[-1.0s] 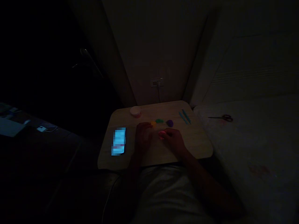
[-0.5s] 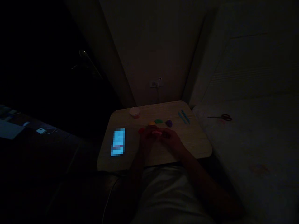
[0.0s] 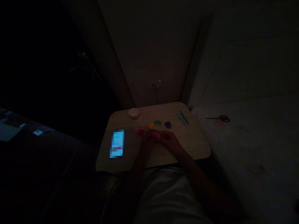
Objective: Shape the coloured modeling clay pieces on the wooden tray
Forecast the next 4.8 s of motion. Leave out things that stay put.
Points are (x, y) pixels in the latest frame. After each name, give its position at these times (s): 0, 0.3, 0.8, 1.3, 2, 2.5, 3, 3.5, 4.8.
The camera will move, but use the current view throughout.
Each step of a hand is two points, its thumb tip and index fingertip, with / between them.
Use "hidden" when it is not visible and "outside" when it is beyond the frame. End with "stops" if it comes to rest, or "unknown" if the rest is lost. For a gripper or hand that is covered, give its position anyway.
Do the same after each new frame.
pink modeling clay piece: (157, 135) (157, 134) (159, 133) (161, 138) (161, 133) (160, 134) (161, 135) (161, 133) (163, 138)
left hand: (158, 134)/(158, 137) (157, 132)/(157, 137) (156, 132)/(156, 134) (160, 134)/(159, 138) (156, 131)/(156, 133) (163, 136)/(158, 131) (159, 133)/(158, 136) (154, 131)/(157, 131) (162, 138)/(163, 136)
right hand: (156, 139)/(156, 135) (156, 136)/(156, 136) (162, 132)/(162, 132) (160, 135)/(161, 137) (165, 132)/(164, 131) (163, 133)/(165, 133) (163, 134)/(163, 134) (166, 131)/(166, 131) (163, 134)/(163, 137)

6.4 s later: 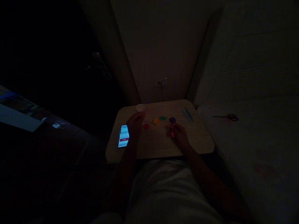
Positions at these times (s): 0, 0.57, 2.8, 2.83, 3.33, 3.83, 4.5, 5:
pink modeling clay piece: (172, 134) (171, 134) (169, 132) (169, 131) (167, 125) (165, 122) (163, 123) (163, 124)
left hand: (144, 115)/(144, 114) (138, 105)/(139, 106) (138, 105)/(139, 105) (138, 105)/(139, 105) (138, 105)/(139, 106) (137, 104)/(138, 105) (159, 119)/(160, 119) (162, 124)/(162, 125)
right hand: (170, 126)/(170, 128) (168, 127)/(169, 128) (167, 123)/(166, 125) (167, 122)/(166, 125) (165, 126)/(166, 123) (164, 123)/(163, 123) stops

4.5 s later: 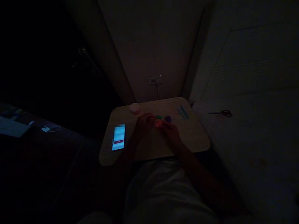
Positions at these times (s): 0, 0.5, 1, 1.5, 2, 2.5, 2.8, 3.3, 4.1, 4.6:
pink modeling clay piece: (158, 124) (158, 125) (161, 127) (160, 127) (158, 129) (160, 130) (161, 133) (162, 132) (160, 129) (159, 130)
left hand: (154, 119)/(155, 120) (158, 124)/(157, 125) (157, 129)/(159, 128) (160, 129)/(159, 126) (159, 130)/(159, 130) (159, 131)/(161, 132) (158, 131)/(156, 131) (165, 134)/(164, 130) (157, 131)/(159, 124) (159, 131)/(157, 126)
right hand: (158, 125)/(158, 123) (160, 124)/(159, 124) (161, 126)/(161, 125) (160, 128)/(157, 127) (157, 131)/(158, 131) (161, 132)/(159, 129) (161, 133)/(161, 134) (162, 132)/(166, 135) (159, 131)/(156, 129) (159, 131)/(157, 130)

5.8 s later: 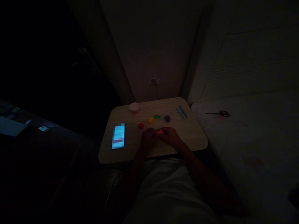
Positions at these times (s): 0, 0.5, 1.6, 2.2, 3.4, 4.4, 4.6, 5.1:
left hand: (158, 134)/(160, 134) (159, 133)/(161, 127) (158, 130)/(157, 129) (159, 132)/(161, 126) (157, 132)/(157, 134) (160, 133)/(161, 128) stops
right hand: (157, 134)/(157, 136) (158, 129)/(158, 135) stops

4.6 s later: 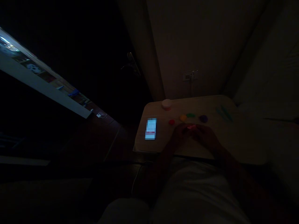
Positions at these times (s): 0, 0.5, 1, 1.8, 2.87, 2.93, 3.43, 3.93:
left hand: (192, 130)/(194, 126) (192, 130)/(195, 125) (191, 128)/(194, 125) (191, 130)/(192, 127) (192, 131)/(194, 126) (192, 130)/(194, 126) (188, 128)/(188, 131) (191, 130)/(191, 126)
right hand: (191, 127)/(188, 130) (194, 126)/(194, 135) (193, 126)/(193, 133) (189, 129)/(188, 131) (190, 126)/(190, 131) (190, 126)/(191, 130) (190, 126)/(188, 132) (192, 125)/(190, 129)

